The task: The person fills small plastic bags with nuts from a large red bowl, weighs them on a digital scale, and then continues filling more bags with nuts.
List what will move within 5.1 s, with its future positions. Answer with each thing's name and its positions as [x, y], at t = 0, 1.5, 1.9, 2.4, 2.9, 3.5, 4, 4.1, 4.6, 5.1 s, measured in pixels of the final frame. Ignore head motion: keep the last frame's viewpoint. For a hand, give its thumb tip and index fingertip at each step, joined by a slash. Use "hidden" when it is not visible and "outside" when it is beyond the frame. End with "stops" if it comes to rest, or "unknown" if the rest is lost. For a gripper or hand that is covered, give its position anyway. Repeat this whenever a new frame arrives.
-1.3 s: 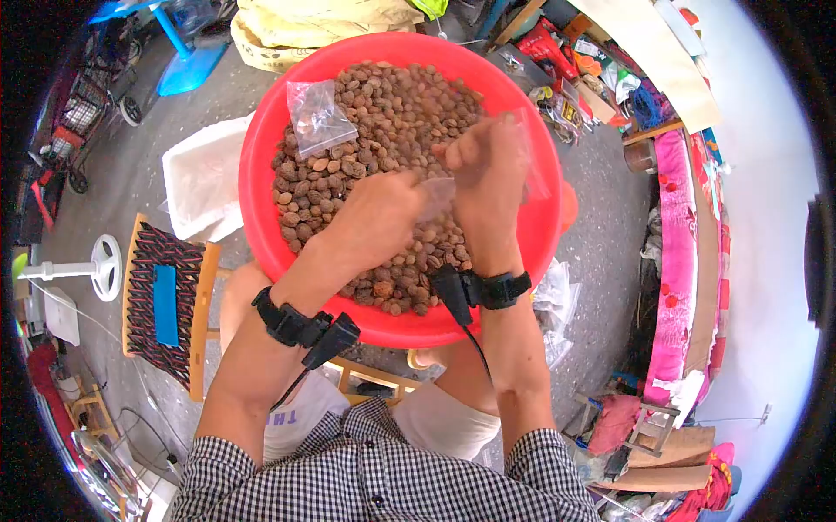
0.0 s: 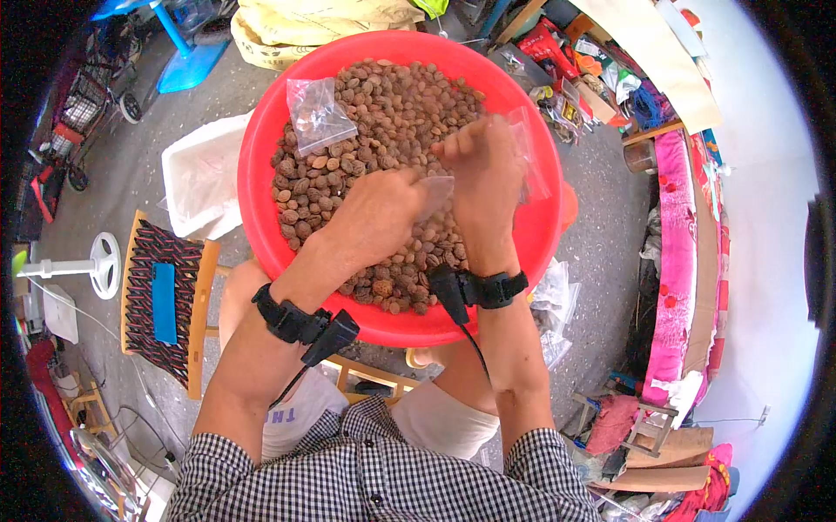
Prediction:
small clear plastic bag: [435, 194] [393, 206] [385, 208] [387, 212] [389, 211] [400, 209] [418, 209] [423, 211] stops
left hand: [411, 211]/[418, 199] [368, 211]/[371, 200] [351, 222]/[352, 217] [355, 226]/[355, 221] [357, 217]/[361, 216] [370, 217]/[376, 204] [386, 219]/[397, 205] [393, 220]/[404, 206] [404, 222]/[413, 210] [394, 223]/[404, 210]
right hand: [496, 116]/[475, 134] [443, 124]/[435, 125] [383, 163]/[395, 121] [384, 175]/[388, 143] [386, 171]/[393, 162] [464, 128]/[444, 129] [527, 124]/[513, 145] [531, 120]/[512, 141] [511, 124]/[488, 153] [488, 124]/[471, 155]

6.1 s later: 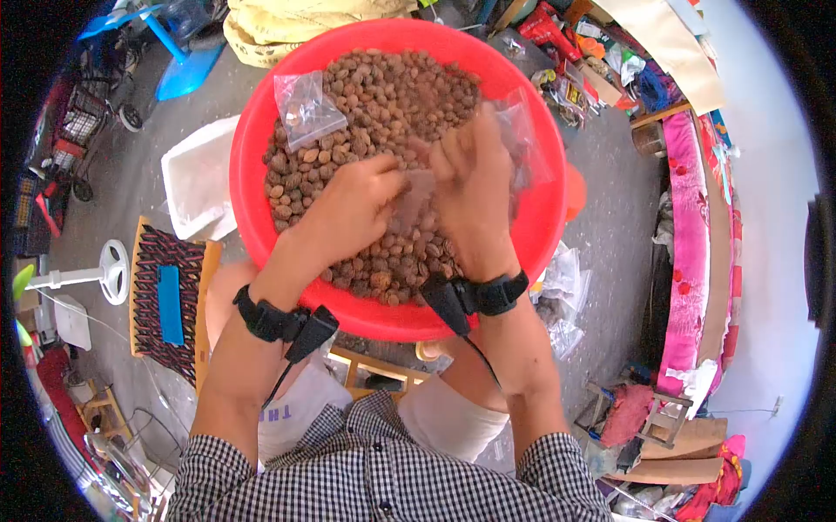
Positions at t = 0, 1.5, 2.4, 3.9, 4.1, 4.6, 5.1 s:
small clear plastic bag: [413, 198] [398, 198] [386, 192] stops
left hand: [385, 200]/[394, 190] [367, 202]/[377, 190] [358, 196]/[365, 179] [344, 165]/[349, 157] [356, 144]/[365, 138] [384, 156]/[396, 145] [316, 184]/[333, 156]
right hand: [488, 106]/[474, 153] [455, 119]/[430, 137] [419, 200]/[419, 188] [412, 200]/[415, 192] [409, 201]/[413, 191] [409, 203]/[409, 189] [415, 200]/[416, 186]

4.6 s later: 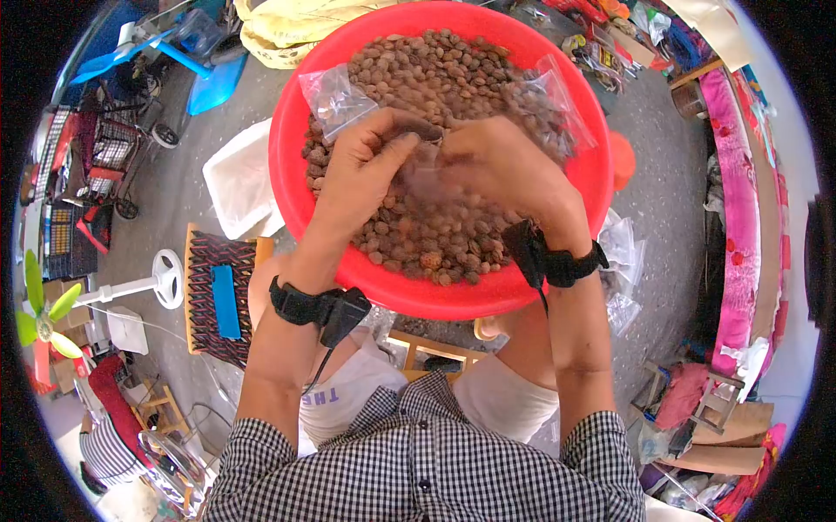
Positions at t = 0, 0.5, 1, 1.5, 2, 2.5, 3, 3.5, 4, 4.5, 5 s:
left hand: [416, 136]/[426, 123] [357, 171]/[370, 143] [379, 182]/[397, 153] [377, 183]/[383, 173] [373, 190]/[384, 175] [370, 178]/[377, 138] [410, 166]/[435, 131] [352, 185]/[360, 171] [362, 197]/[374, 186] [368, 202]/[373, 192] [370, 193]/[368, 170]

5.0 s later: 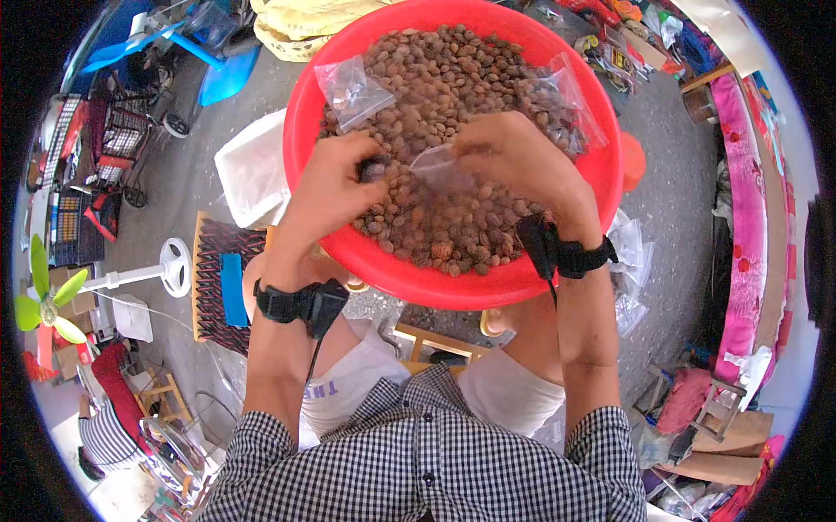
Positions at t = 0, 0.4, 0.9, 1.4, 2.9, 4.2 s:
small clear plastic bag: [440, 168] [441, 173] [446, 168] [437, 149] [431, 133] [432, 139]
left hand: [382, 182]/[381, 159] [427, 169]/[427, 147] [439, 164]/[448, 135] [416, 158]/[424, 132] [405, 146]/[409, 128] [409, 155]/[407, 138]
right hand: [467, 166]/[458, 155] [464, 172]/[459, 161] [478, 172]/[473, 158] [480, 138]/[471, 127] [481, 162]/[475, 149] [428, 90]/[422, 86]

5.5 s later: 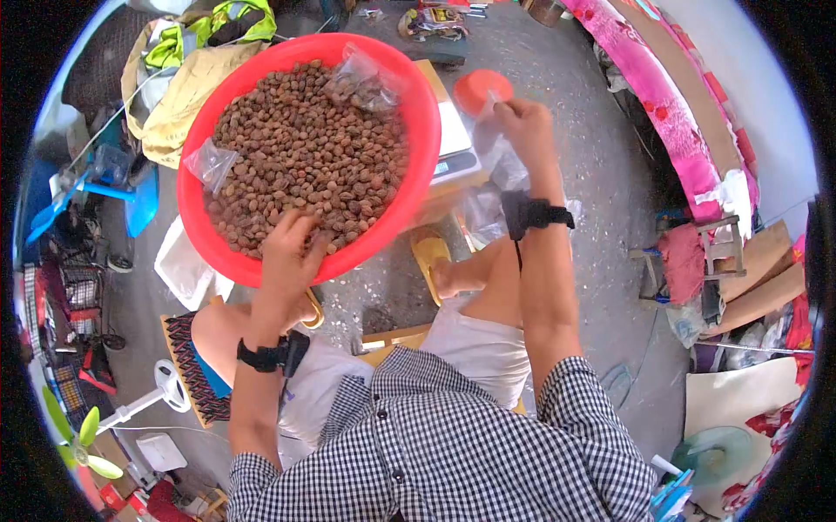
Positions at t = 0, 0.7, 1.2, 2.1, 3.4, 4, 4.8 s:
small clear plastic bag: [489, 130] [439, 122] [437, 122] [437, 122] [442, 121] stops
left hand: [323, 237]/[316, 221] [349, 271]/[333, 242] [350, 270]/[336, 245] [351, 269]/[333, 248] [352, 272]/[332, 252] [346, 270]/[335, 241] [353, 267]/[332, 251]
right hand: [498, 108]/[499, 111] [469, 115]/[464, 117] [491, 125]/[491, 129] [499, 115]/[489, 121] [462, 127]/[457, 116] [477, 117]/[483, 116] [498, 102]/[489, 115]

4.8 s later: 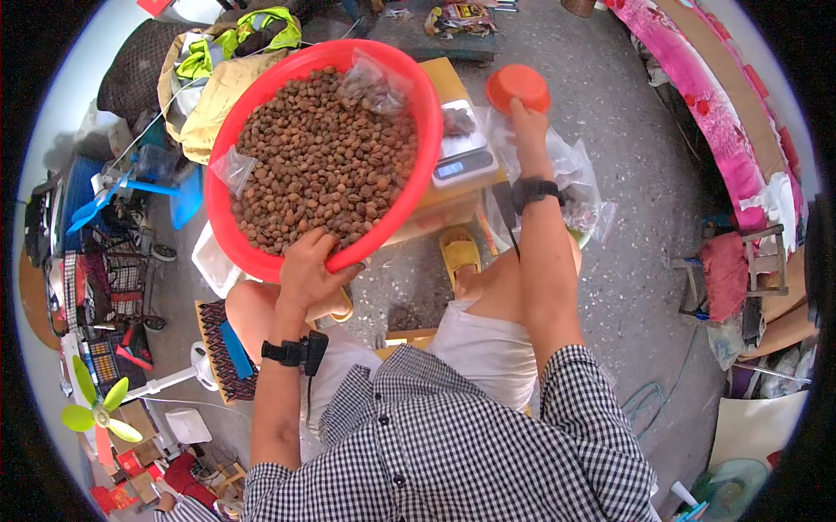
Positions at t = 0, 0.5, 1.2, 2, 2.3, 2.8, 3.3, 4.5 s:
small clear plastic bag: [457, 121] [457, 121] [465, 97] [385, 46] [300, 123] hidden hidden hidden
clear zip plastic bag: [234, 170] [234, 170] [234, 170] [234, 170] [234, 170] [234, 170] [275, 193] [308, 300]
left hand: [354, 268]/[334, 251] [355, 269]/[331, 253] [356, 270]/[330, 255] [355, 274]/[330, 252] [353, 276]/[332, 252] [348, 277]/[337, 261] [320, 265]/[306, 246] [272, 304]/[275, 293]
right hand: [512, 96]/[507, 111] [484, 102]/[490, 110] [478, 78]/[476, 84] [399, 56]/[403, 51] [298, 105]/[306, 104] [238, 171]/[247, 168] [283, 176]/[285, 162] [322, 297]/[323, 298]

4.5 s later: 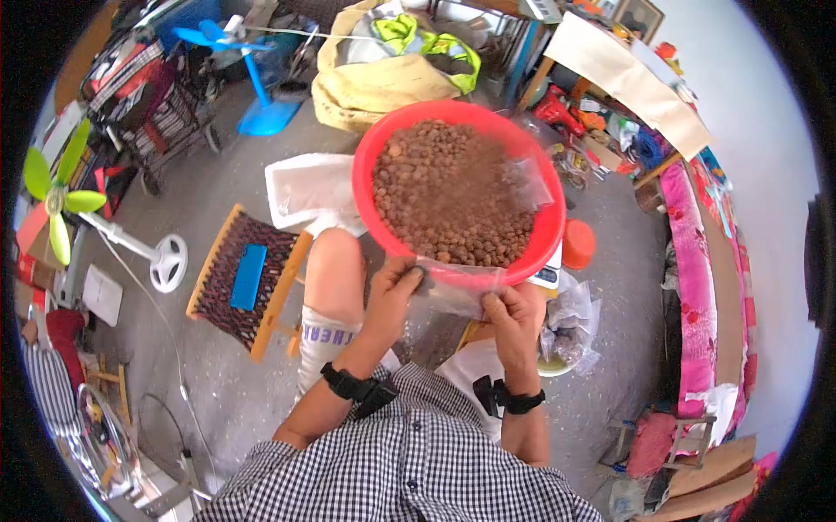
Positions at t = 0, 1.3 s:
clear zip plastic bag: [455, 288] [462, 322]
left hand: [420, 271]/[427, 266] [437, 312]/[440, 303]
right hand: [488, 293]/[480, 294] [502, 309]/[494, 316]

